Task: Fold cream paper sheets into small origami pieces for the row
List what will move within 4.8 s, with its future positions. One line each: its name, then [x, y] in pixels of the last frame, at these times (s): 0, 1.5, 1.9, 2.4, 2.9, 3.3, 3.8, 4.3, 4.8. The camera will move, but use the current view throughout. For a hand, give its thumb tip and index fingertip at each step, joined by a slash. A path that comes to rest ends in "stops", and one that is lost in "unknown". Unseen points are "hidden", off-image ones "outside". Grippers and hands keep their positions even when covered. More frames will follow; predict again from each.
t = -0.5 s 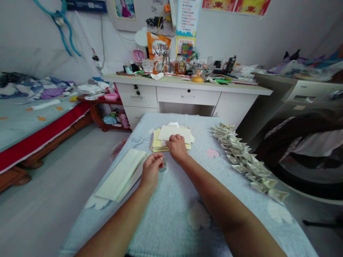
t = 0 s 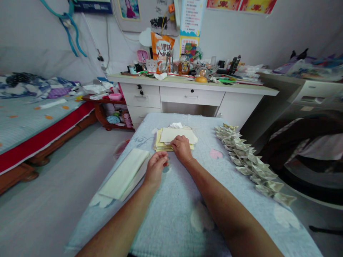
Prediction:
cream paper sheet with handwriting on one side: [168, 143] [169, 149] [166, 150] [167, 154] [178, 154] [191, 164] [189, 173] [190, 167] [191, 171]
left hand: [167, 157]/[166, 154] [171, 158]/[169, 150] [162, 156]/[161, 153] [156, 160]/[152, 152] [169, 170]/[160, 152] [180, 170]/[178, 156] [180, 168]/[173, 154] [176, 171]/[174, 156] [184, 182]/[187, 178]
right hand: [172, 144]/[171, 145] [175, 146]/[174, 143] [175, 143]/[174, 147] [175, 146]/[175, 147] [193, 159]/[190, 160] [203, 162]/[202, 163] [205, 169]/[201, 158] [203, 178]/[196, 174] [201, 177]/[198, 174]

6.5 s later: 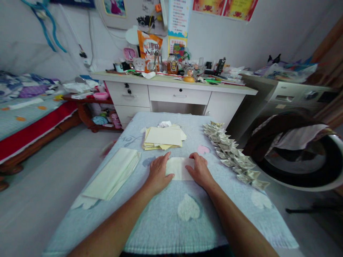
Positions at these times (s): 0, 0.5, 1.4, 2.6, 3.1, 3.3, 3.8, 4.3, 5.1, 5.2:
cream paper sheet with handwriting on one side: [180, 168] [179, 169] [179, 172] [179, 173] [179, 175] [179, 176] [182, 174] [176, 173] [180, 174] [180, 174]
left hand: [171, 174]/[171, 153] [173, 168]/[165, 152] [171, 166]/[169, 170] [172, 166]/[170, 165] [170, 169]/[172, 162] [170, 169]/[174, 161] [178, 183]/[181, 173] [174, 187]/[177, 170] [167, 188]/[175, 171] [167, 188]/[175, 171]
right hand: [188, 166]/[189, 159] [188, 166]/[188, 161] [191, 161]/[193, 166] [190, 161]/[192, 168] [188, 163]/[190, 167] [189, 164]/[190, 167] [188, 166]/[186, 161] [174, 184]/[182, 171] [200, 177]/[197, 157] [193, 172]/[190, 157]

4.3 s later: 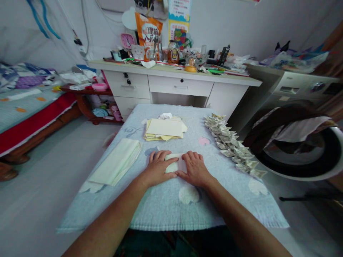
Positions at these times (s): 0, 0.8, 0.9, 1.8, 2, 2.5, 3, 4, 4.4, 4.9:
cream paper sheet with handwriting on one side: [177, 163] [181, 163] [181, 163] [183, 165] [184, 152] [181, 149] [177, 149] [180, 159] stops
left hand: [175, 175]/[178, 160] [169, 176]/[176, 160] [169, 176]/[176, 160] [166, 169]/[173, 152] [169, 158]/[167, 143] [174, 156]/[171, 149] [169, 152]/[166, 146] [168, 160]/[171, 147] [170, 170]/[175, 166] [175, 166]/[175, 167]
right hand: [175, 172]/[183, 161] [200, 167]/[198, 148] [194, 161]/[191, 147] [191, 157]/[190, 159] [193, 150]/[194, 152] [190, 148]/[192, 150] [188, 161]/[186, 144] [181, 179]/[179, 175] [185, 177]/[183, 175] [185, 168]/[186, 172]

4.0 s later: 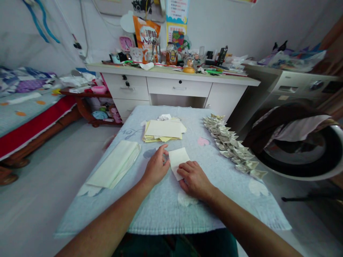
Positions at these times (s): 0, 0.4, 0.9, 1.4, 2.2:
left hand: [167, 162]/[170, 148] [169, 171]/[174, 168] [174, 168]/[174, 168] [172, 167]/[173, 167] [171, 165]/[173, 166]
right hand: [180, 181]/[178, 176] [184, 179]/[182, 177] [184, 170]/[185, 174] [185, 167]/[187, 168] [185, 167]/[188, 170]

